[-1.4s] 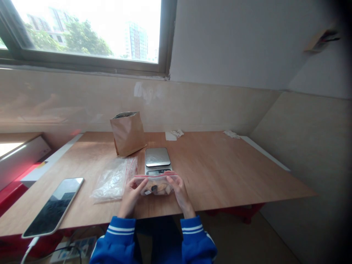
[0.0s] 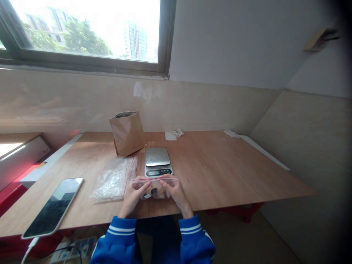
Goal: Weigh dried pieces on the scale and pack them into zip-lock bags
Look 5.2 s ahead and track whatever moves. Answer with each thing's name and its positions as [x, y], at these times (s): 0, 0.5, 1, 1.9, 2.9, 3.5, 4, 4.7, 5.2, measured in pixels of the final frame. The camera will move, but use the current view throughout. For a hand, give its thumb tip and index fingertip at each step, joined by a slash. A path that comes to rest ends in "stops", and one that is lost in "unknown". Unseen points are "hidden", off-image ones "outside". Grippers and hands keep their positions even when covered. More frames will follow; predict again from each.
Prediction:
filled clear zip-lock bag: [156, 189] [156, 189] [156, 189] [157, 189] [155, 189] [185, 178] [197, 175] [193, 166] [190, 157]
brown paper pouch with red label: [128, 134] [128, 134] [128, 134] [128, 134] [128, 134] [128, 134] [128, 134] [131, 137] [134, 141]
left hand: [151, 183]/[152, 182] [152, 183]/[152, 183] [154, 183]/[155, 182] [155, 182]/[156, 183] [144, 177]/[149, 183] [133, 169]/[141, 165] [128, 151]/[107, 146] [124, 155]/[120, 151] [123, 157]/[122, 149]
right hand: [161, 182]/[159, 178] [162, 181]/[162, 183] [157, 182]/[156, 180] [158, 180]/[157, 180] [167, 175]/[157, 184] [207, 171]/[191, 177] [205, 161]/[216, 159] [187, 167]/[198, 160] [187, 156]/[189, 153]

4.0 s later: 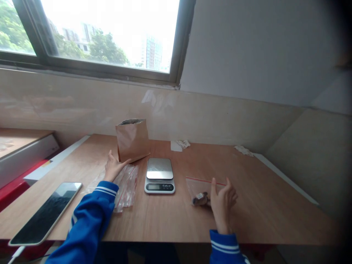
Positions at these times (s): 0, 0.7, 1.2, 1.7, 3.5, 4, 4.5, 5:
filled clear zip-lock bag: [202, 196] [198, 184] [195, 172] [198, 171] stops
brown paper pouch with red label: [133, 142] [135, 145] [138, 149] [142, 162] [142, 164] stops
left hand: [130, 158]/[111, 150] [127, 161]/[123, 156] [125, 164]/[125, 155] [125, 165]/[129, 157] stops
right hand: [213, 180]/[226, 178] [192, 184]/[204, 176] [192, 170]/[195, 167] [186, 163]/[183, 160] unknown

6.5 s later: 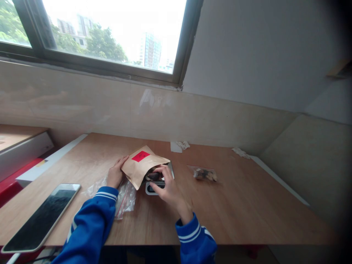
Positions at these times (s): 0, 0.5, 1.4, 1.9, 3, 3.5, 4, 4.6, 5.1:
brown paper pouch with red label: [143, 164] [143, 164] [141, 159] [139, 156] [140, 155] [140, 155] [138, 151] stops
handful of pale and dark dried pieces: [155, 175] [155, 174] [157, 161] [153, 152] [157, 149] [178, 145] [172, 158] [157, 159] [156, 167]
right hand: [154, 182]/[153, 174] [161, 178]/[153, 173] [164, 167]/[162, 165] [157, 152]/[157, 150] [163, 148]/[164, 146] [184, 145]/[182, 146] [177, 156]/[178, 157] [157, 156]/[160, 152] [171, 165]/[169, 159]

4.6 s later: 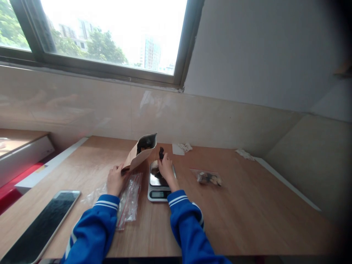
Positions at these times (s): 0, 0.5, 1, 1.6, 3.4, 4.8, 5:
brown paper pouch with red label: [140, 153] [140, 153] [140, 154] [140, 154] [144, 164] [133, 148] [132, 148]
handful of pale and dark dried pieces: [159, 163] [157, 171] stops
right hand: [160, 160]/[162, 156] [174, 169]/[171, 163] [169, 173]/[171, 165] [162, 174]/[162, 169] [151, 166]/[147, 159] [191, 195]/[185, 193] [190, 196]/[184, 195]

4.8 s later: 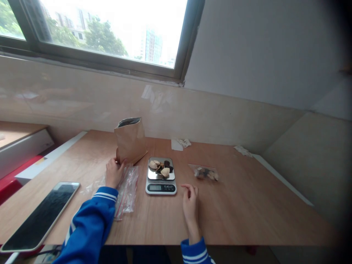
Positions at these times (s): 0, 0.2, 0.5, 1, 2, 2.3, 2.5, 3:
thin brown dried piece: hidden hidden hidden hidden hidden hidden [159, 166] [168, 157]
left hand: [125, 161]/[120, 160] [125, 161]/[121, 161] [124, 162]/[117, 156] [128, 160]/[117, 150] [126, 162]/[120, 155] stops
right hand: [187, 189]/[182, 187] [186, 190]/[181, 189] [185, 190]/[179, 190] [182, 189]/[177, 188] [155, 168]/[160, 162] [158, 167]/[160, 161] [160, 167]/[161, 159] [168, 158]/[174, 151]

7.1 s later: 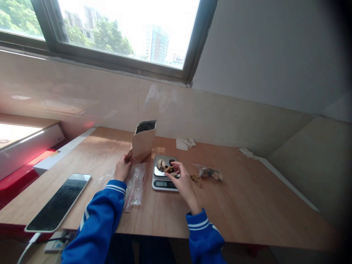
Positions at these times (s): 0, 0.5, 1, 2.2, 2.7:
tan and dark dried piece: [169, 169] [162, 168] [151, 173] [165, 170] [165, 170]
left hand: [134, 159]/[132, 156] [134, 157]/[130, 155] [133, 158]/[129, 156] [133, 158]/[129, 156] [117, 159]/[114, 153]
right hand: [167, 173]/[171, 165] [161, 170]/[160, 162] [163, 178]/[161, 167] [168, 172]/[167, 166] [192, 178]/[188, 173]

